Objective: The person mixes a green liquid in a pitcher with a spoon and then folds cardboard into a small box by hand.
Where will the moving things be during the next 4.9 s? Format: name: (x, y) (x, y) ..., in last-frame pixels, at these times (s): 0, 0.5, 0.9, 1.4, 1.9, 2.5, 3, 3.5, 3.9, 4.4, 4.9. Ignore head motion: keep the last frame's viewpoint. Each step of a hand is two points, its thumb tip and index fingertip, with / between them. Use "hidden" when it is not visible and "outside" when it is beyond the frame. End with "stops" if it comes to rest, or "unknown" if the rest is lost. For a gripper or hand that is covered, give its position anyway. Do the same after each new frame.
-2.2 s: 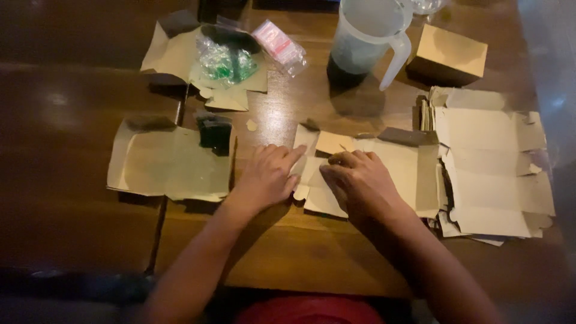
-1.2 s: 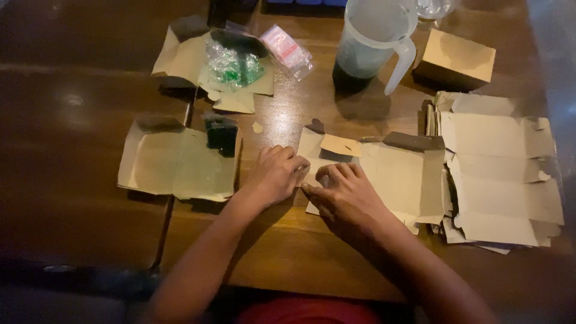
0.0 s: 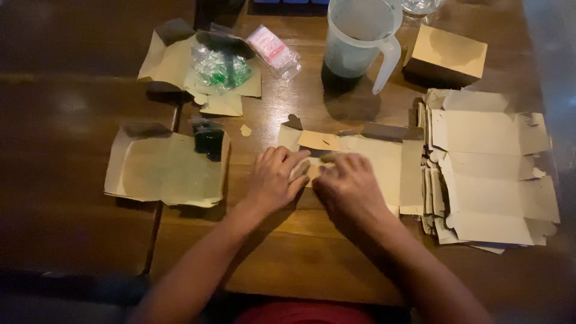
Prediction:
flat die-cut cardboard box blank: (345, 173) (343, 173) (336, 170) (329, 166) (322, 163) (319, 162) (317, 162) (314, 160) (316, 165) (316, 178) (316, 176)
left hand: (304, 180)/(304, 160) (301, 178)/(299, 172) (299, 174)/(296, 165) (321, 188)/(326, 172) (312, 186)/(318, 173) (316, 197)/(329, 183) (320, 195)/(327, 187) (317, 194)/(324, 188) (317, 195)/(324, 190) (310, 208)/(317, 205) (321, 208)/(325, 187)
right hand: (313, 190)/(318, 183) (343, 203)/(340, 184) (331, 185)/(334, 183) (340, 197)/(349, 186) (350, 187)/(350, 178) (356, 185)/(368, 162) (370, 191)/(373, 173) (383, 171)/(386, 148) (377, 158)/(381, 147) (370, 164)/(375, 138) (341, 162)/(340, 159)

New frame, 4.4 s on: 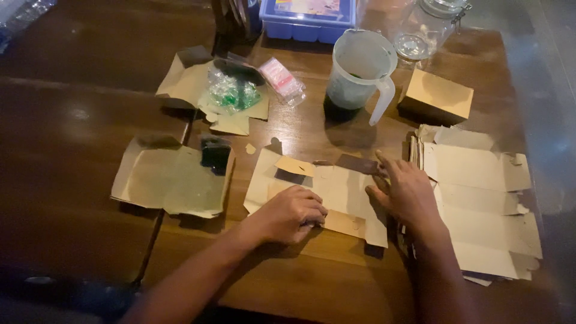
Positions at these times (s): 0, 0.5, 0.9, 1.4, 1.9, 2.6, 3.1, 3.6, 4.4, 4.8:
flat die-cut cardboard box blank: (318, 198) (318, 196) (318, 196) (320, 220) (320, 219) (319, 221) (322, 228) (329, 233) stops
left hand: (311, 226)/(318, 223) (321, 227)/(326, 207) (319, 227)/(328, 207) (311, 230)/(316, 232) (313, 216)/(336, 189) (317, 213)/(320, 203) (321, 224)/(326, 212) (328, 235)/(329, 222) stops
right hand: (369, 188)/(375, 164) (342, 184)/(341, 181) (355, 187)/(352, 180) (349, 203)/(344, 195) (348, 210)/(341, 203) (342, 206)/(341, 204) (343, 205)/(349, 208) (338, 193)/(333, 187) (341, 199)/(342, 197) (337, 187)/(333, 179)

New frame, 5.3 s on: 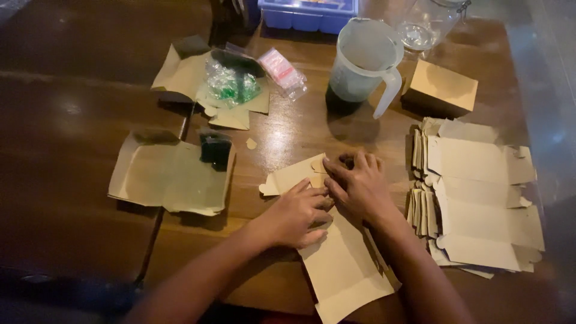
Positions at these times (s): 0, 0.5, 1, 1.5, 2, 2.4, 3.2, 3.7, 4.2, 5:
flat die-cut cardboard box blank: (330, 234) (324, 229) (310, 223) (324, 217) (327, 221) (321, 222) (327, 222) stops
left hand: (323, 235)/(327, 221) (305, 215)/(303, 210) (291, 210)/(299, 207) (281, 181)/(286, 181) (290, 179)/(291, 167) (291, 180)/(291, 148) (296, 189)/(299, 183) (302, 190)/(305, 178) (302, 193)/(304, 182) (299, 194)/(301, 183)
right hand: (325, 180)/(328, 169) (338, 178)/(339, 144) (307, 207)/(310, 164) (347, 182)/(349, 172) (351, 170)/(353, 141) (349, 176)/(346, 146) (333, 183)/(331, 177) (312, 178)/(311, 171) (354, 183)/(351, 174) (333, 187)/(332, 177)

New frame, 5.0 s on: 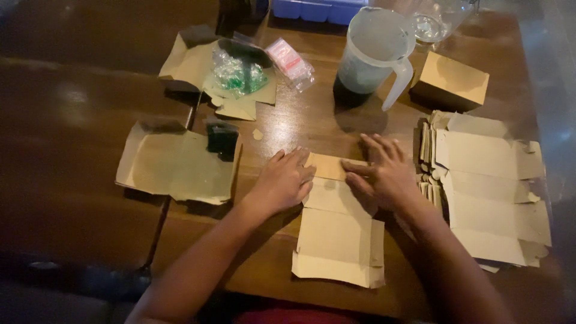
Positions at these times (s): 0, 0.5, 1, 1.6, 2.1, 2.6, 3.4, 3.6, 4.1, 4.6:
left hand: (310, 185)/(312, 173) (316, 181)/(318, 164) (316, 181)/(312, 144) (313, 182)/(325, 163) (312, 184)/(326, 160) (313, 181)/(327, 157) (314, 182)/(325, 156) (315, 183)/(325, 156) (314, 182)/(324, 155) (311, 183)/(331, 150)
right hand: (345, 178)/(344, 168) (368, 162)/(366, 147) (370, 165)/(381, 147) (373, 171)/(389, 157) (371, 176)/(384, 160) (365, 178)/(367, 165) (366, 177)/(371, 162) (364, 164)/(371, 147) (366, 178)/(368, 169) (371, 177)/(387, 160)

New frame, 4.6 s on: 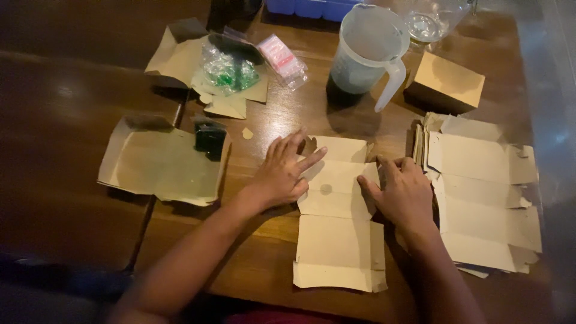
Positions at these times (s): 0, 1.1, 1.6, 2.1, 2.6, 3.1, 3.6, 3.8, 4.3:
left hand: (303, 181)/(324, 149) (301, 176)/(291, 139) (299, 175)/(288, 148) (301, 174)/(303, 148) (322, 194)/(316, 177) (314, 192)/(313, 181) stops
right hand: (364, 177)/(380, 160) (371, 176)/(389, 158) (368, 176)/(394, 163) (364, 179)/(388, 160) (349, 184)/(356, 169) (360, 188)/(357, 180) (365, 173)/(364, 167) (363, 185)/(361, 179) (362, 187)/(365, 183)

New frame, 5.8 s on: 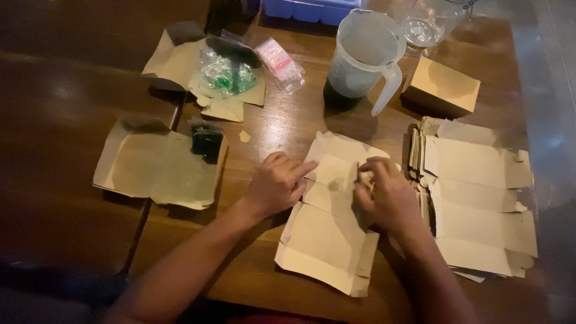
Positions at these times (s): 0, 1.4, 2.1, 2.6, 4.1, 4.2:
flat die-cut cardboard box blank: (332, 213) (331, 201) (337, 202) (335, 204) stops
left hand: (303, 180)/(314, 165) (292, 185)/(301, 178) (312, 190)/(311, 182) (313, 191)/(314, 187) (309, 189)/(307, 183) (312, 185)/(309, 181)
right hand: (358, 189)/(362, 171) (376, 209)/(369, 196) (366, 203)/(369, 189) (366, 199)/(369, 189) (324, 202)/(323, 194) (325, 202)/(323, 194)

